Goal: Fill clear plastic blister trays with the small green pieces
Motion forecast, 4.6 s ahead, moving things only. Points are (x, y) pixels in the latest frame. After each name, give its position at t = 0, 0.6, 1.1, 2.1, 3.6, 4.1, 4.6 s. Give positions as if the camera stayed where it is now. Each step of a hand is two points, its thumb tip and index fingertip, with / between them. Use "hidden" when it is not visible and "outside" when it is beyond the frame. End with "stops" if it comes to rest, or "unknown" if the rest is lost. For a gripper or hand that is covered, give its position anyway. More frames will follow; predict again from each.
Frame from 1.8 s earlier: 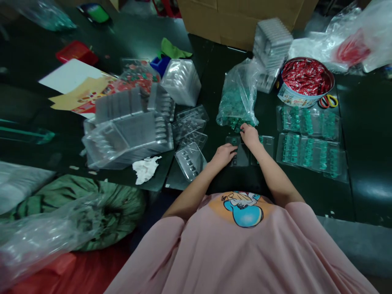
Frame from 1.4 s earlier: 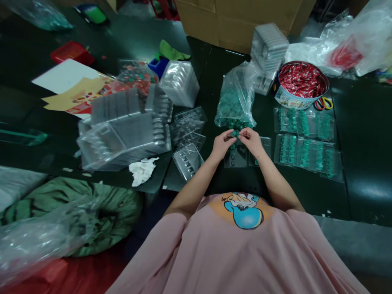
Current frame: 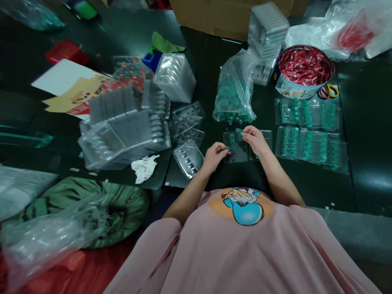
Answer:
handful of small green pieces: (239, 131) (242, 131) (242, 132) (232, 141) (247, 138) (248, 138) hidden
left hand: (229, 151)/(224, 149) (234, 154)/(235, 149) (234, 154)/(236, 152) (228, 141)/(227, 135) (232, 158)/(232, 154) (235, 159)/(239, 156) (233, 160)/(238, 155)
right hand: (242, 133)/(244, 133) (244, 133)/(247, 133) (243, 134)/(246, 133) (233, 144)/(237, 142) (249, 139)/(251, 138) (250, 139)/(252, 138) (230, 127)/(222, 120)

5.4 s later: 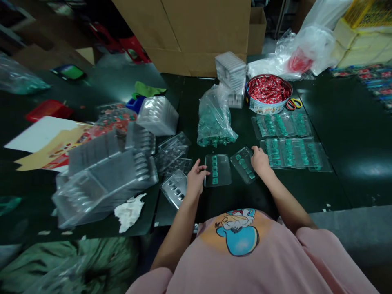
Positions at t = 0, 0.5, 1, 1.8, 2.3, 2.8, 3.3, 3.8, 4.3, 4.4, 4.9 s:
clear blister tray with green pieces: (217, 170) (236, 171) (270, 142) hidden hidden hidden hidden hidden hidden hidden hidden
clear blister tray with green pieces: (246, 165) (239, 167) (272, 139) hidden hidden hidden hidden hidden hidden hidden hidden
clear plastic blister tray: (176, 189) (176, 189) (176, 189) (176, 189) (186, 188) (232, 165) (234, 164) stops
clear plastic blister tray: (179, 168) (179, 168) (179, 168) (179, 168) (179, 168) (180, 170) (204, 176) (209, 171) stops
overlapping clear blister trays: (173, 150) (173, 150) (173, 150) (173, 150) (173, 150) (171, 152) (175, 170) stops
left hand: (206, 172)/(202, 160) (227, 174)/(225, 162) (229, 171)/(226, 160) (171, 178)/(168, 171) (182, 198)/(173, 190) (174, 164)/(177, 159) (217, 178)/(219, 166) (211, 154)/(213, 153) (206, 150)/(207, 151) (178, 135)/(176, 136) (195, 154)/(197, 155)
right hand: (255, 155)/(251, 148) (248, 159)/(246, 154) (275, 140)/(280, 127) (268, 128)/(268, 120) (197, 191)/(189, 180) (243, 166)/(241, 156) (242, 171)/(240, 170) (224, 150)/(222, 150) (228, 153)/(227, 154) (230, 153)/(229, 153) (225, 146)/(224, 142)

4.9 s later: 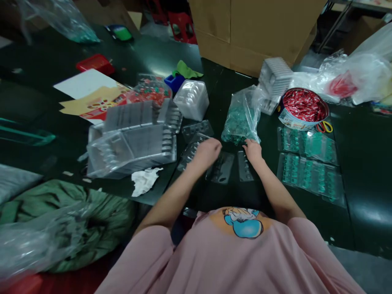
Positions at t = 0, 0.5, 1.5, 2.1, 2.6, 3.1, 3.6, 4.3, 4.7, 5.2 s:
handful of small green pieces: (244, 145) (247, 154) (245, 169) (248, 164) (251, 157) (256, 151) (255, 154) (252, 151) (250, 148) (252, 152)
left hand: (219, 146)/(219, 148) (241, 164)/(243, 157) (246, 175)/(243, 172) (249, 166)/(245, 162) (249, 157)/(250, 152) (255, 150)/(255, 147) (250, 153)/(254, 150) (253, 149)/(252, 146) (250, 146)/(247, 144) (253, 149)/(251, 148)
right hand: (245, 146)/(244, 142) (248, 156)/(250, 151) (245, 175)/(246, 168) (249, 165)/(252, 162) (254, 159)/(258, 157) (257, 151)/(262, 151) (259, 153)/(261, 154) (253, 152)/(252, 153) (259, 149)/(258, 151) (255, 151)/(255, 152)

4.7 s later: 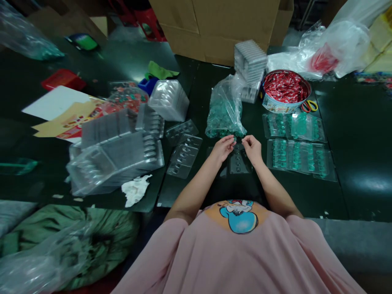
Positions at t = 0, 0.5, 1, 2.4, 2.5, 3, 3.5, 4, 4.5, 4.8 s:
handful of small green pieces: (235, 140) (238, 143) (238, 143) (240, 145) (238, 144) (229, 142) (223, 138) (222, 142) (231, 146) (231, 149)
left hand: (234, 139)/(232, 136) (238, 141)/(236, 140) (238, 144)/(237, 140) (236, 150)/(240, 146) (236, 149)/(239, 142) (202, 131)/(204, 133) (135, 118)/(134, 118) (222, 146)/(221, 142) (230, 145)/(229, 143) (230, 148)/(229, 144)
right hand: (244, 140)/(244, 142) (239, 142)/(241, 143) (240, 142)/(240, 144) (243, 143)/(242, 142) (242, 144)/(240, 143) (231, 145)/(229, 140) (224, 141)/(222, 138) (224, 143)/(222, 137) (232, 145)/(230, 142) (231, 149)/(232, 149)

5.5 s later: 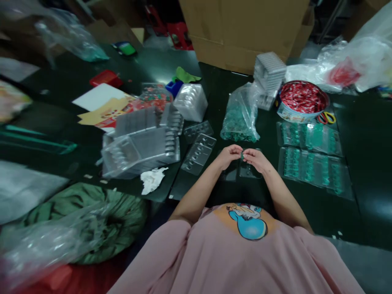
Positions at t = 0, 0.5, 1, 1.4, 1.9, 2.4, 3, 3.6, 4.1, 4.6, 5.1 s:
handful of small green pieces: (242, 155) (242, 158) (242, 156) (242, 155) (242, 153) (245, 154) (247, 152) (248, 153) (251, 152) (253, 150) (254, 151)
left hand: (243, 157)/(241, 151) (242, 159)/(244, 153) (241, 156)/(243, 153) (242, 156)/(243, 152) (240, 155)/(241, 149) (241, 155)/(242, 145) (244, 151)/(245, 145) (247, 151)/(246, 148) (250, 152)/(249, 148) (249, 153)/(251, 149) (250, 157)/(254, 156)
right hand: (243, 156)/(243, 156) (242, 160)/(244, 158) (241, 158)/(243, 157) (241, 157)/(242, 156) (244, 154)/(245, 156) (244, 155)/(250, 153) (249, 152)/(255, 151) (249, 153)/(255, 153) (250, 151)/(256, 150) (257, 146)/(261, 147) (258, 149)/(261, 150)

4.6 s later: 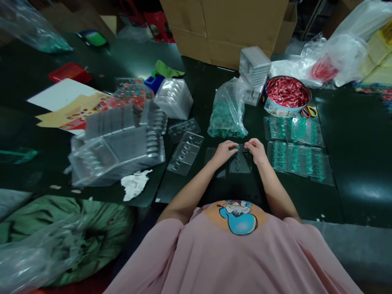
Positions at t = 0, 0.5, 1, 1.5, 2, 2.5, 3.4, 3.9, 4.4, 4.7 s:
handful of small green pieces: (241, 147) (242, 148) (240, 149) (239, 150) (236, 151) (236, 153) (239, 147) (238, 150) stops
left hand: (237, 150)/(240, 146) (239, 154)/(242, 152) (237, 150)/(238, 151) (231, 159)/(233, 157) (235, 156)/(234, 156) (235, 152)/(234, 152) (237, 145)/(236, 146) (234, 151)/(236, 153) (232, 151)/(235, 151) (234, 152)/(237, 148)
right hand: (245, 143)/(249, 143) (246, 145)/(250, 146) (244, 146)/(243, 146) (243, 149)/(242, 149) (239, 149)/(238, 148) (237, 153)/(239, 154) (241, 147)/(242, 149) (241, 152)/(239, 153) (240, 149)/(239, 151) (243, 150)/(241, 151)

